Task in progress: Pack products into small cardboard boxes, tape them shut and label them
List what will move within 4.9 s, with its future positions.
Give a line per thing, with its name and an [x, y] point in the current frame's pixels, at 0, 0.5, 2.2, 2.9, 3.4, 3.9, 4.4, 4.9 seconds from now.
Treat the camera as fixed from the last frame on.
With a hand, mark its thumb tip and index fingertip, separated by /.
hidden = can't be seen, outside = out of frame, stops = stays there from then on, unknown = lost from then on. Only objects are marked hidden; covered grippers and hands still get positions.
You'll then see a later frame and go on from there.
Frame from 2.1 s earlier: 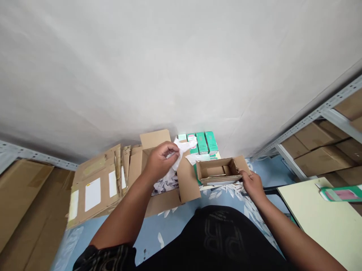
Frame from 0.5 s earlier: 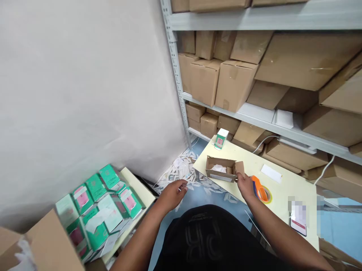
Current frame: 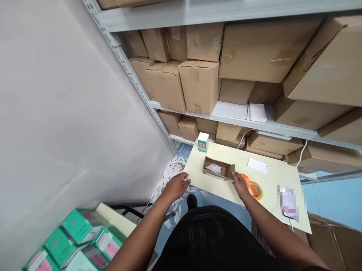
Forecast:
small brown cardboard box: [213, 174] [215, 165] [215, 165] [215, 165] [220, 163] [219, 165] [218, 166] [218, 162]
green and pink product box: [203, 142] [204, 138] [218, 166] [220, 160] [243, 160] [245, 170] [234, 172] [220, 167]
left hand: [189, 180]/[189, 178] [207, 139]/[201, 135] unknown

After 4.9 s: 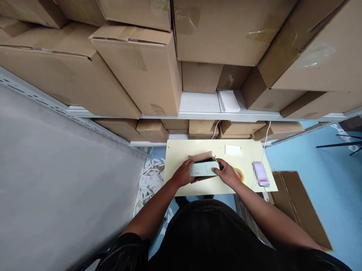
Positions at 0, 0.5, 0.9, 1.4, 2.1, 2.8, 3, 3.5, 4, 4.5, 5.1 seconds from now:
small brown cardboard box: [202, 167] [202, 169] [202, 171] [199, 174] [196, 182] [195, 178] [194, 178] [194, 176] [194, 174] stops
green and pink product box: [204, 169] [204, 171] [204, 173] [200, 174] [196, 173] [195, 177] [194, 177] [194, 176] [195, 173] stops
left hand: [193, 178]/[196, 162] [192, 180]/[195, 163] [190, 180]/[195, 165] [187, 182]/[191, 166] [182, 182]/[186, 164] [181, 186]/[186, 170] [184, 187]/[186, 170] [185, 187]/[186, 167] [185, 184]/[186, 165] [186, 183]/[185, 166] [186, 180]/[186, 165]

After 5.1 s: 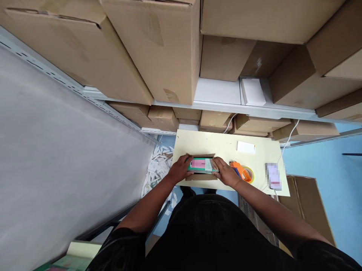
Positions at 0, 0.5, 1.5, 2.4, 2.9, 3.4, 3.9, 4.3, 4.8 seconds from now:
small brown cardboard box: [203, 167] [201, 167] [198, 168] [200, 171] [196, 166] [194, 168] [191, 168] [191, 167] [196, 165]
green and pink product box: [203, 166] [201, 166] [200, 166] [199, 167] [198, 168] [197, 170] [195, 169] [196, 167] [198, 164]
left hand: [193, 173]/[194, 158] [193, 173]/[193, 158] [207, 174]/[210, 158] [204, 174]/[206, 163] [208, 177]/[208, 159] [209, 180]/[209, 164] [204, 178]/[205, 163] [208, 176]/[208, 162] [210, 173]/[210, 159]
right hand: [214, 172]/[212, 158] [214, 172]/[208, 161] [212, 174]/[212, 159] [216, 170]/[213, 166] [216, 171]/[211, 163] [212, 172]/[210, 167] [209, 171]/[207, 167] [210, 172]/[209, 167] [216, 169]/[215, 167]

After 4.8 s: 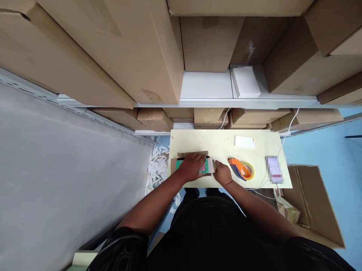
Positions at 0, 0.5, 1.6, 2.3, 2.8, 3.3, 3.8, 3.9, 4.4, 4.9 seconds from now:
left hand: [207, 175]/[206, 159] [206, 172]/[208, 159] [202, 168]/[208, 156] [176, 160]/[175, 154] [178, 169]/[176, 164] [179, 175]/[179, 168] [180, 177]/[181, 167] [180, 177]/[181, 167] [180, 176]/[181, 168] [179, 187]/[182, 171]
right hand: [214, 168]/[213, 165] [215, 168]/[215, 167] [211, 166]/[214, 168] [213, 162]/[212, 164] [214, 166]/[211, 162] [214, 178]/[207, 166] [213, 168]/[211, 165] [214, 164]/[209, 167] [213, 181]/[205, 170] [204, 181]/[201, 169]

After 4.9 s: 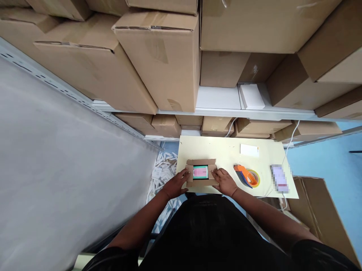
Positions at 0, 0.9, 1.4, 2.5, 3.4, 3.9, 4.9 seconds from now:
small brown cardboard box: [201, 173] [200, 173] [203, 172] [198, 178] [197, 179] [201, 177] [206, 173]
orange and blue tape dispenser: [247, 176] [247, 176] [244, 174] [202, 174] [202, 174] [202, 172] [240, 172]
left hand: [187, 189]/[191, 174] [190, 177]/[195, 174] [194, 176]/[196, 175] [188, 170]/[192, 170] [184, 172]/[185, 176] [193, 186]/[190, 163] [199, 183]/[197, 164]
right hand: [212, 185]/[209, 172] [211, 174]/[209, 166] [240, 177]/[244, 173] [204, 173]/[211, 176] [202, 173]/[211, 175] [201, 172]/[211, 174] [239, 174]/[248, 174]

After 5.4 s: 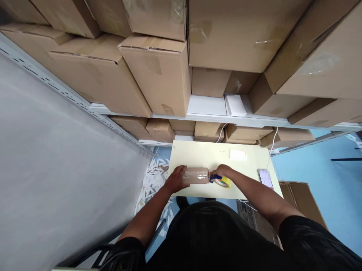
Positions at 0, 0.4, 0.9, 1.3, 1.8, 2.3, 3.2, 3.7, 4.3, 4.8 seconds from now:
small brown cardboard box: [196, 175] [194, 175] [195, 176] [202, 166] stops
orange and blue tape dispenser: [221, 179] [232, 173] [233, 174] [233, 174] [234, 173] [231, 177] [236, 189] [227, 191] [216, 194] [220, 173]
left hand: [189, 185]/[188, 166] [183, 172]/[178, 162] [183, 172]/[183, 171] [190, 176]/[188, 165] [187, 179]/[186, 170] [223, 167]/[222, 167] [225, 158]/[223, 161] [213, 166]/[215, 164] [188, 183]/[200, 173] [203, 184]/[203, 164]
right hand: [210, 170]/[219, 174] [232, 177]/[234, 178] [209, 175]/[209, 176] [214, 176]/[216, 168] [229, 176]/[234, 171] [234, 182]/[233, 182] [241, 183]/[238, 194] unknown

